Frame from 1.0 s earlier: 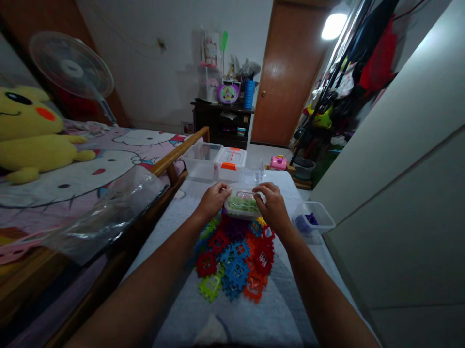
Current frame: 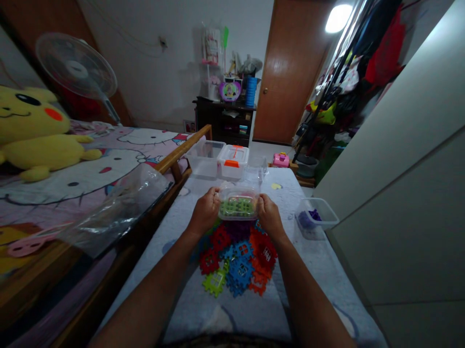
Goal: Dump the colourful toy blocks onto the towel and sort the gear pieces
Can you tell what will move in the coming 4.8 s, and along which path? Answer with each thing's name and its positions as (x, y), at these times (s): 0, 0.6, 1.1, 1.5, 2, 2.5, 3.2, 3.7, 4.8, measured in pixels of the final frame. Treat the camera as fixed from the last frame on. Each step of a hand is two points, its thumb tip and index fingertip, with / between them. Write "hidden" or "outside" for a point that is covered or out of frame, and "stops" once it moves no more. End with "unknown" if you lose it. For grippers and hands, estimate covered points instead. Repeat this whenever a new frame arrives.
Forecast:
small clear plastic box: (238, 206) (236, 205) (233, 204) (228, 203) (223, 201) (210, 188) (225, 211) (228, 212) (236, 212)
clear box lid with pink handle: (238, 203) (237, 203) (235, 201) (240, 198) (257, 203) (255, 207) (232, 209) (233, 209) (236, 210)
left hand: (220, 194)/(224, 193) (220, 213)/(227, 190) (226, 218)/(225, 188) (222, 218)/(223, 187) (209, 217)/(229, 203) (208, 205)/(200, 178) (230, 227)/(220, 195) (228, 230)/(219, 196) (222, 212)/(220, 196)
right hand: (259, 198)/(253, 201) (259, 199)/(252, 199) (254, 196)/(251, 188) (253, 195)/(248, 194) (265, 197)/(259, 199) (262, 199)/(257, 201) (246, 201)/(237, 196) (250, 199)/(243, 194) (259, 203)/(264, 193)

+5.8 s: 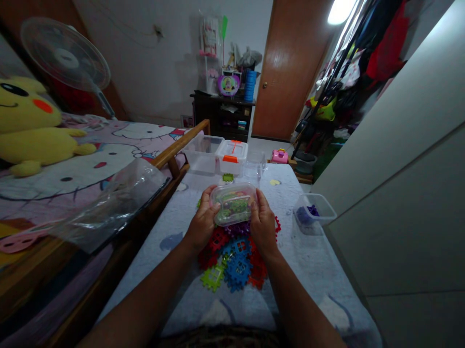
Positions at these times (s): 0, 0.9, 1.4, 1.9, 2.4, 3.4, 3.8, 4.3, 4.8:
small clear plastic box: (233, 206) (283, 157) (279, 166) (274, 166) stops
clear box lid with pink handle: (233, 204) (283, 152) (279, 161) (274, 162) stops
bunch of green gear blocks: (232, 209) (232, 209) (232, 209) (232, 209) (232, 209) (233, 207) (230, 205) (226, 199) (226, 199)
open clear plastic tub: (314, 212) (314, 212) (314, 212) (314, 212) (314, 212) (314, 214) (301, 204) (256, 206) (240, 198)
bunch of dark purple gear blocks: (307, 214) (307, 214) (307, 214) (307, 214) (307, 214) (309, 213) (296, 206) (250, 211) (241, 212)
left hand: (220, 202)/(217, 186) (225, 179)/(228, 176) (230, 187)/(231, 187) (214, 195)/(214, 194) (213, 201)/(212, 196) (227, 211)/(227, 199) (242, 241)/(244, 212) (234, 228)/(232, 206) (232, 233)/(239, 211)
right hand: (253, 200)/(254, 188) (290, 164)/(293, 169) (282, 169)/(286, 171) (278, 167)/(284, 169) (278, 165)/(281, 168) (300, 212)/(345, 207) (287, 212)/(327, 196) (257, 213)/(248, 192) (235, 220)/(214, 208)

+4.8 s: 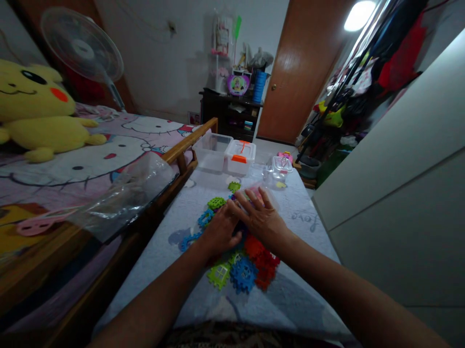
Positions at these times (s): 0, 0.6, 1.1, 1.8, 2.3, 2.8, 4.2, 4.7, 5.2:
bunch of green gear blocks: (217, 205) (217, 205) (217, 205) (217, 205) (217, 205) (217, 205) (247, 195) (234, 199) (234, 199)
open clear plastic tub: (251, 199) (301, 189) (303, 187) (304, 184) stops
bunch of dark purple gear blocks: (250, 213) (240, 213) (240, 213) (247, 211) (249, 212) (251, 212) (255, 209) (252, 220) (252, 216)
pile of colourful gear blocks: (237, 246) (237, 246) (237, 246) (237, 246) (237, 246) (237, 246) (245, 239) (242, 238) (241, 229)
left hand: (239, 233)/(247, 212) (239, 225)/(241, 210) (242, 225)/(243, 206) (241, 227)/(248, 220) (240, 227)/(245, 215) (237, 225)/(248, 220) (242, 212)/(243, 200) (223, 292)/(226, 235) (235, 266)/(239, 228)
right hand: (244, 220)/(225, 207) (289, 198)/(315, 175) (293, 189)/(321, 184) (293, 187)/(320, 184) (296, 189)/(322, 186) (285, 194)/(294, 187) (276, 214)/(274, 203) (276, 235)/(285, 206) (259, 251)/(269, 215)

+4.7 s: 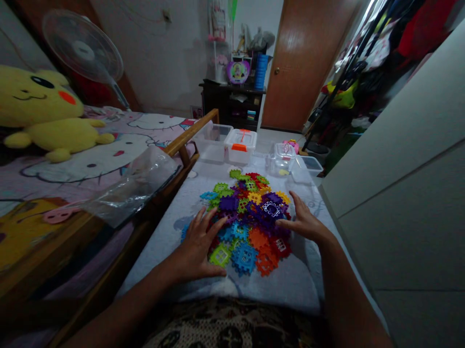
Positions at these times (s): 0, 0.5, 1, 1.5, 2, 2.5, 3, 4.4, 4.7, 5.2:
bunch of dark purple gear blocks: (253, 207) (252, 203) (247, 187) hidden hidden hidden hidden hidden hidden hidden
left hand: (225, 272)/(226, 220) (237, 249)/(239, 214) (245, 223)/(249, 198) (231, 194)/(232, 180) (220, 243)/(218, 199) (239, 236)/(235, 192) (234, 219)/(239, 194) (234, 215)/(236, 187) (241, 201)/(242, 184) (232, 172)/(227, 167)
right hand: (277, 220)/(287, 192) (260, 236)/(269, 200) (255, 215)/(257, 193) (255, 187)/(248, 183) (246, 177)/(251, 172) (248, 183)/(244, 176) (257, 200)/(250, 195) (241, 205)/(236, 192) (272, 203)/(262, 189) (289, 203)/(288, 196)

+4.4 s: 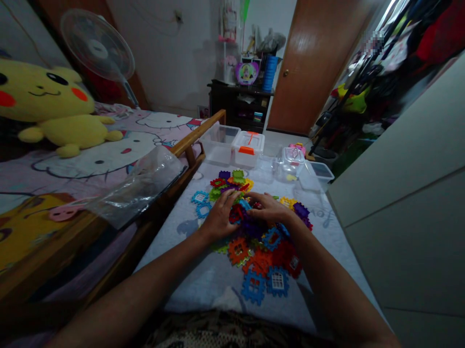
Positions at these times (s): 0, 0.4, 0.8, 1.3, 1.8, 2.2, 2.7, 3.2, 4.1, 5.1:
pile of colourful gear blocks: (253, 232) (251, 231) (248, 230) (247, 231) (248, 231) (248, 230) (246, 227) (247, 224) (246, 221) (244, 217)
left hand: (240, 221)/(243, 192) (248, 207)/(250, 189) (238, 175)/(233, 170) (249, 193)/(247, 190) (253, 181)/(249, 180) (256, 196)/(254, 191) (255, 315)/(280, 269) (260, 259)/(271, 237) (238, 233)/(230, 202) (241, 244)/(241, 216)
right hand: (248, 212)/(242, 196) (281, 211)/(270, 196) (297, 211)/(296, 203) (270, 207)/(267, 194) (300, 217)/(300, 209) (289, 218)/(284, 204) (297, 254)/(298, 221) (283, 231)/(286, 210) (272, 286)/(284, 231) (275, 231)/(272, 231)

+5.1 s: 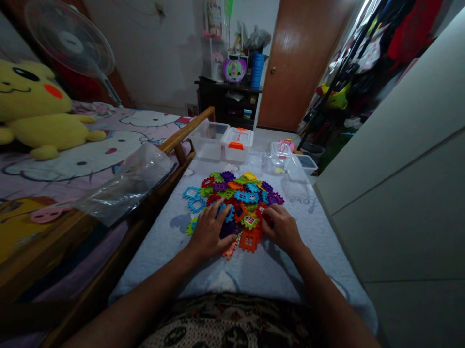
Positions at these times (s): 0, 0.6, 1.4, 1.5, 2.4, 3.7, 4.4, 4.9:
left hand: (233, 233)/(232, 207) (239, 216)/(225, 187) (212, 198)/(211, 193) (211, 196)/(210, 191) (230, 180)/(230, 179) (206, 188)/(206, 184) stops
right hand: (264, 218)/(262, 218) (236, 194)/(231, 194) (249, 213)/(250, 188) (248, 209)/(253, 183) (245, 177)/(243, 179) (275, 195)/(270, 190) (275, 196)/(271, 192) (267, 199)/(263, 192)

